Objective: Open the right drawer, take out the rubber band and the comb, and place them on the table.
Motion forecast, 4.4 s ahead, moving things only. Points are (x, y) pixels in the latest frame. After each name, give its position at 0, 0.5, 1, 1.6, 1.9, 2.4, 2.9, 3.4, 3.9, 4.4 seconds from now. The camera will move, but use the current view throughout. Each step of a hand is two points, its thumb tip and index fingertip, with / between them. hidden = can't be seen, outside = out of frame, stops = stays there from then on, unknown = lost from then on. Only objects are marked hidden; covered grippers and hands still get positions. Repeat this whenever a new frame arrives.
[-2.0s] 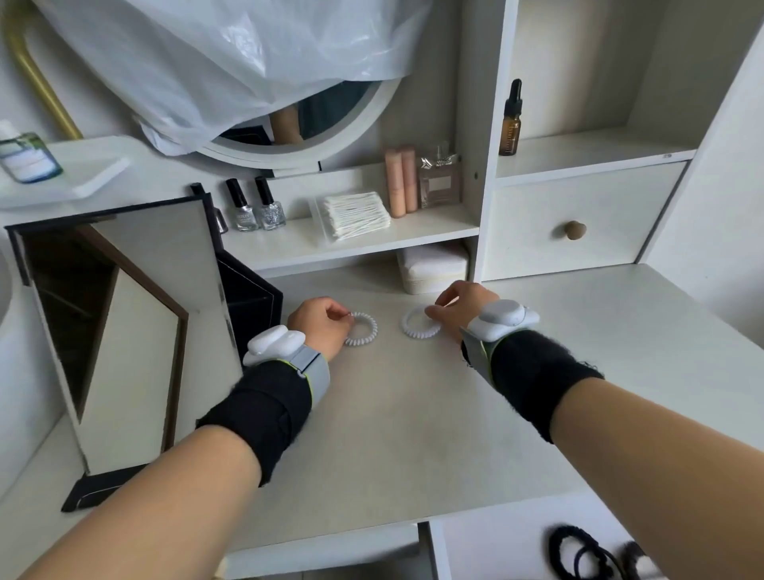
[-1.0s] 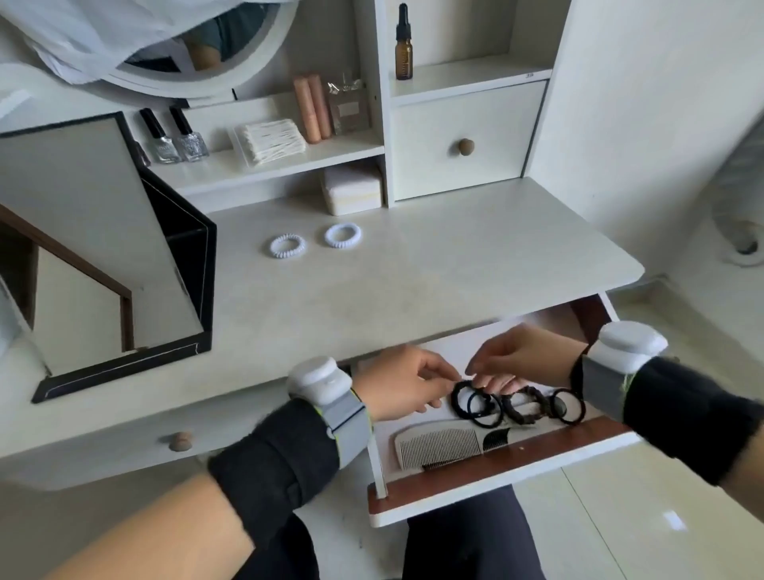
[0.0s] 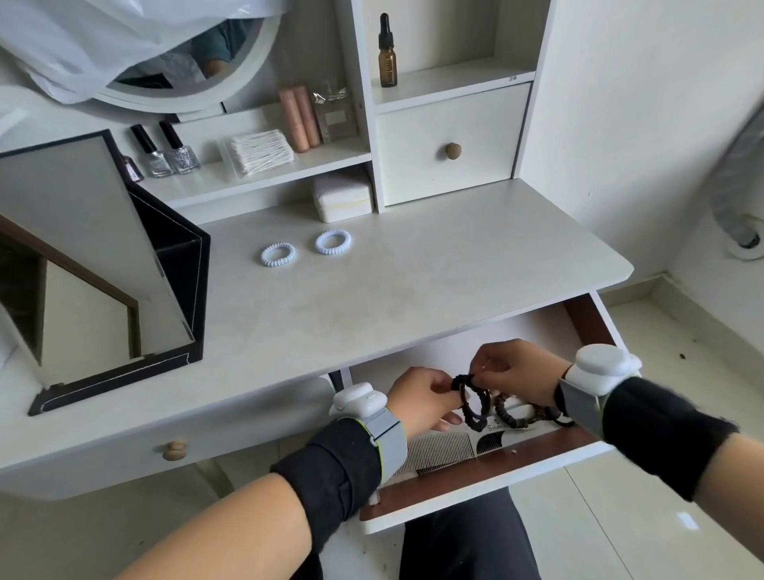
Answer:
black knotted hair tie: (470, 403) (392, 308) (279, 286) stops
thin black hair tie: (476, 399) (412, 303) (338, 275) stops
brown braided hair tie: (517, 410) (517, 410) (517, 410) (517, 410) (517, 410) (517, 410) (506, 414) (463, 405) (465, 405) (468, 400)
thin black hair tie: (559, 415) (559, 415) (559, 415) (559, 415) (559, 415) (559, 415) (559, 415) (559, 415) (570, 415) (509, 393)
left hand: (465, 393)/(464, 395) (382, 289)/(397, 293) (263, 269)/(275, 265) (273, 272)/(273, 257) (388, 294)/(405, 286) (454, 416)/(457, 409) (483, 420)/(478, 400) (457, 396)/(456, 383) (454, 393)/(460, 386) (456, 388)/(465, 386)
right hand: (472, 381)/(474, 382) (410, 286)/(410, 291) (337, 259)/(339, 263) (350, 246)/(355, 255) (397, 296)/(399, 305) (508, 399)/(497, 389) (518, 403)/(520, 399) (570, 380)/(539, 376) (570, 398)/(567, 400) (513, 377)/(506, 376)

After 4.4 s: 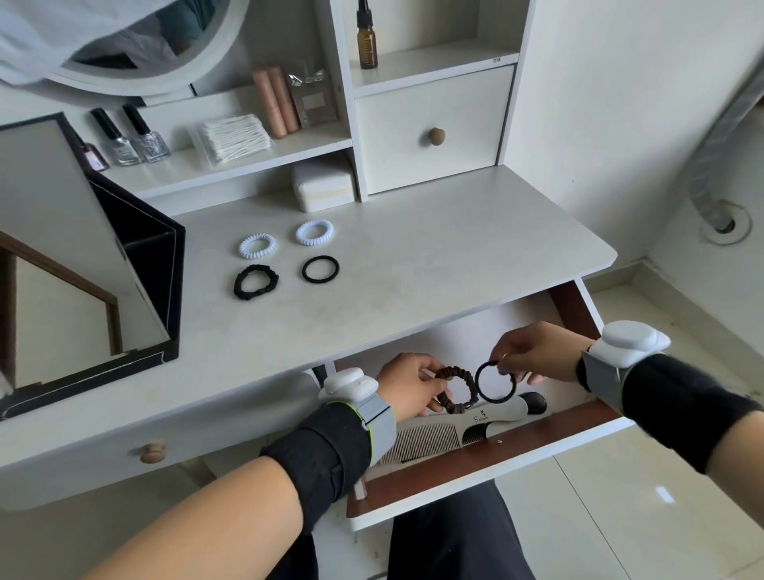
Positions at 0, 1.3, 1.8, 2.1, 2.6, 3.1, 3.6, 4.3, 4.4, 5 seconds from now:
brown braided hair tie: (455, 390) (265, 326) stops
thin black hair tie: (495, 381) (323, 307) stops
light gray comb: (461, 426) (461, 426) (461, 426) (461, 426) (456, 428) (470, 409) (464, 280) (442, 240) stops
left hand: (443, 379)/(451, 377) (258, 320)/(257, 298) (301, 300)/(317, 292) (415, 375)/(427, 365) (424, 427)/(425, 411) (444, 393)/(445, 392) (408, 253)/(394, 211) (449, 279)/(458, 245) (451, 279)/(454, 249) (460, 380)/(472, 386)
right hand: (500, 365)/(492, 365) (328, 292)/(328, 289) (335, 301)/(334, 304) (409, 378)/(403, 383) (493, 418)/(478, 408) (488, 410)/(480, 405) (487, 307)/(477, 298) (449, 243)/(456, 239) (449, 243)/(457, 240) (479, 380)/(474, 385)

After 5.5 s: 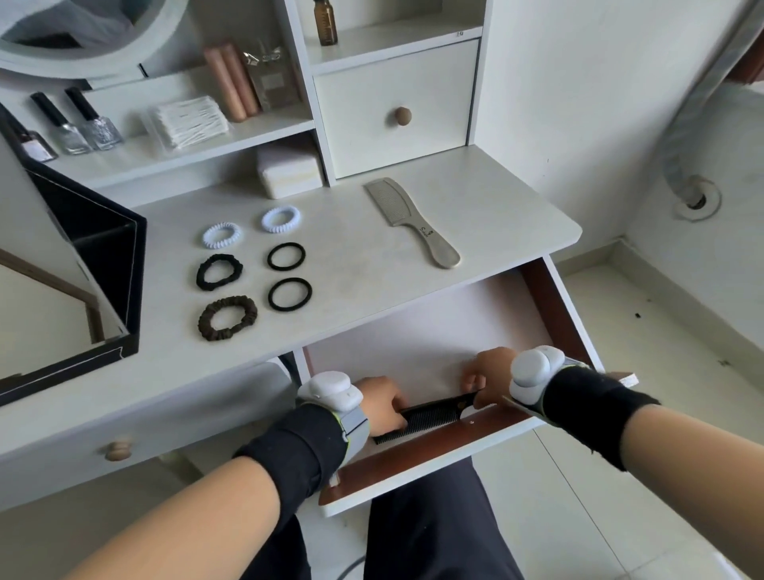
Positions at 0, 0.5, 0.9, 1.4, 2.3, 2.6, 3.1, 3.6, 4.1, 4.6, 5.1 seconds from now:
black comb: (451, 409) (460, 366) (411, 264) (361, 230) stops
white drawer with brown inner sides: (448, 377) (448, 377) (448, 377) (448, 377) (448, 377) (446, 376) (447, 362) (450, 321) (436, 318) (427, 316) (427, 316)
left hand: (403, 415)/(403, 409) (411, 342)/(413, 354) (344, 198)/(337, 173) (393, 270)/(379, 239) (441, 357)/(453, 338) (460, 477)/(459, 436) (445, 445)/(468, 419) (414, 346)/(431, 315) (400, 307)/(361, 223) (391, 310)/(372, 222) (309, 281)/(300, 240)
right hand: (474, 403)/(464, 390) (488, 374)/(475, 370) (431, 296)/(422, 272) (363, 245)/(367, 229) (428, 344)/(432, 366) (477, 462)/(460, 437) (497, 427)/(463, 419) (455, 339)/(450, 313) (439, 298)/(469, 211) (441, 290)/(462, 223) (338, 275)/(352, 222)

